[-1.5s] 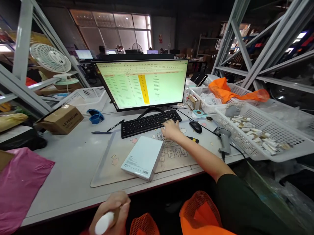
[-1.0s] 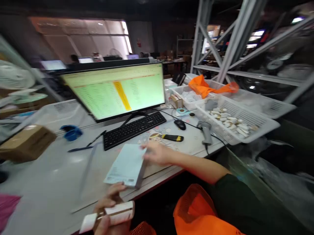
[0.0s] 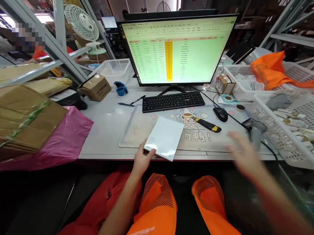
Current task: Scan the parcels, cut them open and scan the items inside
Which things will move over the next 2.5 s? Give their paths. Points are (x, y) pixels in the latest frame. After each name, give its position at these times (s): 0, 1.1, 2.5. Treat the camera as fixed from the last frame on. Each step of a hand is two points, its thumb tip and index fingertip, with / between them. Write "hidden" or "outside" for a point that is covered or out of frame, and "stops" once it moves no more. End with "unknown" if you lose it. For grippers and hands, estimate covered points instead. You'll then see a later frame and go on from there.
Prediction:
pale blue product box: (164, 138) (149, 129) (142, 134)
grey barcode scanner: (256, 131) (261, 130) (237, 137)
left hand: (155, 149)/(150, 140) (147, 135)/(138, 132) (147, 143)/(131, 142)
right hand: (230, 144)/(230, 131) (250, 137)/(253, 134) (229, 137)/(231, 137)

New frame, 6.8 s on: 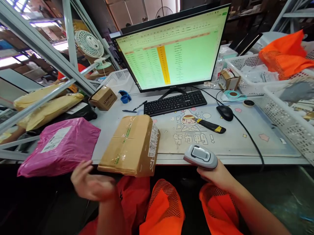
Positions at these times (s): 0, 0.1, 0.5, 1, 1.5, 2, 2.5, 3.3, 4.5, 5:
grey barcode scanner: hidden (200, 153) (195, 158) (249, 130) (257, 133) stops
taped brown cardboard parcel: (132, 145) (132, 144) (128, 146) (115, 141) (129, 137) (143, 136) (149, 133) (121, 148) (134, 131) (133, 132)
black and yellow utility knife: (211, 126) (211, 126) (211, 126) (211, 126) (211, 126) (209, 125) (193, 157) (228, 141) (162, 141) (167, 135)
left hand: (100, 174)/(98, 161) (135, 175)/(120, 165) (132, 169)/(118, 163) (89, 153)/(87, 147) (101, 140)/(101, 135) (115, 126)/(114, 122) (151, 155)/(149, 149) (88, 172)/(82, 161) (142, 145)/(139, 142) (140, 146)/(139, 143)

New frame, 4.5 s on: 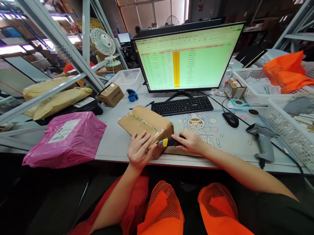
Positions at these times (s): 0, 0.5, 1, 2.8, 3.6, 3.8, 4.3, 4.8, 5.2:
taped brown cardboard parcel: (146, 129) (146, 130) hidden (172, 140) (152, 141) (155, 143) (157, 143) (155, 140) (153, 143)
black and yellow utility knife: (170, 142) (175, 136) (215, 129) (223, 126) (218, 136) stops
right hand: (176, 147)/(172, 136) (179, 139)/(176, 129) (215, 134)/(211, 123) (221, 128)/(221, 124) (173, 152)/(165, 141) (174, 147)/(167, 141) (185, 133)/(176, 137) (185, 118)/(180, 129) (170, 128)/(167, 126)

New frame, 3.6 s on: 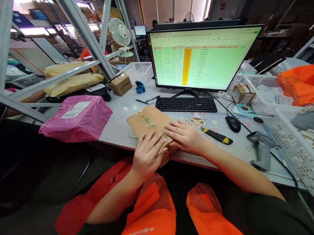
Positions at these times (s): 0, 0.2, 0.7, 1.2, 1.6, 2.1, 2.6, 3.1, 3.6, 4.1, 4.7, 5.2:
bunch of white sachets: hidden hidden (151, 120) (151, 120) (151, 120) (151, 120) (151, 120) (162, 125) (162, 110) (191, 104) (188, 108) (184, 114)
white printed paper slip: hidden hidden hidden hidden hidden hidden hidden hidden hidden (177, 108) (172, 105) (168, 93)
left hand: (162, 147)/(165, 140) (153, 148)/(157, 142) (124, 152)/(125, 142) (133, 126)/(130, 131) (148, 121)/(140, 115) (144, 123)/(141, 110) (138, 108)/(132, 108) (161, 131)/(158, 108) (158, 105)/(157, 102) (182, 104)/(187, 93) (168, 84)/(170, 91) (159, 78)/(157, 86)
right hand: (169, 143)/(163, 132) (170, 138)/(165, 132) (182, 126)/(174, 129) (185, 112)/(179, 122) (170, 120)/(167, 118) (171, 109)/(172, 110) (154, 147)/(149, 124) (177, 167)/(170, 155) (189, 151)/(182, 139) (198, 99)/(197, 99) (195, 111)/(192, 108) (189, 114)/(188, 110)

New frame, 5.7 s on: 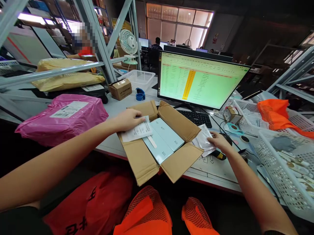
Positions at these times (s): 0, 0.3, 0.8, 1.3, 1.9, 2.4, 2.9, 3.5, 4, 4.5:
taped brown cardboard parcel: (161, 142) (160, 142) (143, 126) (144, 129) (146, 131) (150, 131) (151, 126) (146, 130) (139, 121) (167, 130)
white printed paper slip: (137, 130) (137, 123) (135, 116) (134, 106) (139, 107) (139, 110) (140, 110) (140, 110) (127, 101) (146, 120)
pale blue product box: (168, 133) (168, 133) (153, 132) (138, 131) (140, 133) (142, 134) (150, 127) (143, 133) (173, 134) (181, 137)
slim white stick box: (152, 142) (152, 142) hidden hidden hidden hidden hidden hidden (179, 119) (189, 125)
left hand: (146, 119)/(141, 122) (143, 116)/(139, 118) (136, 98)/(134, 102) (136, 96)/(130, 99) (137, 98)/(134, 101) (138, 102)/(136, 103) (136, 103)/(136, 102) (134, 102)/(134, 103) (123, 94)/(123, 94) (144, 114)/(138, 111)
right hand: (208, 136)/(209, 133) (186, 134)/(181, 124) (150, 138)/(146, 127) (141, 125)/(138, 114) (143, 128)/(145, 125) (140, 123)/(144, 117) (189, 142)/(191, 139) (141, 115)/(140, 117) (188, 126)/(185, 127) (190, 143)/(191, 131)

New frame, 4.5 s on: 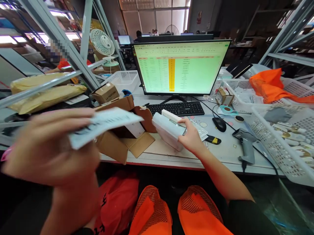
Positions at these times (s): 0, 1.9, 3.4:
pale blue product box: (168, 131) (158, 140) (176, 126)
pale blue product box: (135, 128) (135, 128) (130, 139)
slim white stick box: (172, 117) (156, 130) hidden
right hand: (177, 135)/(177, 123) (171, 136)/(165, 134) (191, 119)/(186, 115)

